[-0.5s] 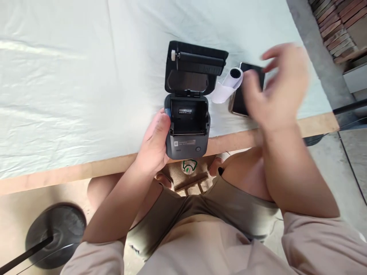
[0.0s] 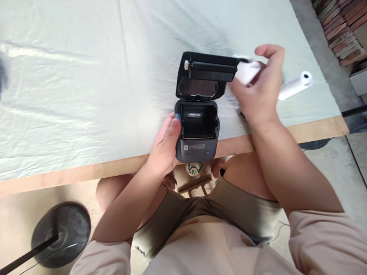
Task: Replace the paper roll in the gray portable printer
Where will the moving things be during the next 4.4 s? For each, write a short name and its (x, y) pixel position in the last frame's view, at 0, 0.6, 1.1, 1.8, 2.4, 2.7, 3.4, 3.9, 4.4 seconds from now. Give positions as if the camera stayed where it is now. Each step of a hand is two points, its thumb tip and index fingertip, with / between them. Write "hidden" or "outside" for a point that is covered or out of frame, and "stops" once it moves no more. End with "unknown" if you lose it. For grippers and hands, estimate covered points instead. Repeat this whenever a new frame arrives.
gray portable printer: (197, 122) (196, 124) (198, 121) (197, 128) (197, 129) (197, 130) (199, 129) (204, 120) (196, 122)
loose paper roll with wide black core: (245, 71) (212, 110) (201, 126) (199, 149) (198, 151) (199, 152) (202, 152) (211, 132) (214, 127)
left hand: (176, 109)/(189, 116) (177, 109)/(189, 116) (180, 110)/(187, 112) (202, 137)/(177, 103) (192, 122)/(187, 108) (194, 126)/(189, 108) (176, 107)/(188, 108) (195, 119)/(193, 107) (192, 115)/(190, 106)
right hand: (226, 81)/(248, 56) (212, 125)/(221, 92) (204, 127)/(198, 127) (230, 112)/(222, 81) (197, 139)/(194, 107) (199, 138)/(195, 109) (199, 141)/(204, 109) (224, 117)/(218, 116) (212, 124)/(206, 103)

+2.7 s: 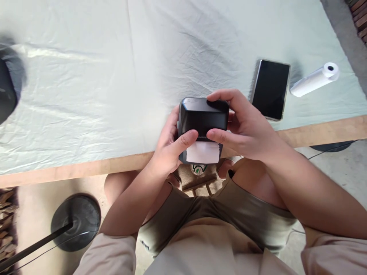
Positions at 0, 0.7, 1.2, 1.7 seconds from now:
gray portable printer: (202, 128) (204, 127) (210, 117) (201, 119)
loose paper roll with wide black core: (203, 151) (205, 147) (211, 127) (215, 121)
left hand: (199, 124)/(194, 104) (180, 104)/(193, 105) (201, 116)/(198, 104) (197, 112)/(196, 102)
right hand: (204, 136)/(200, 106) (204, 140)/(210, 106) (232, 114)/(225, 113) (219, 121)/(213, 99)

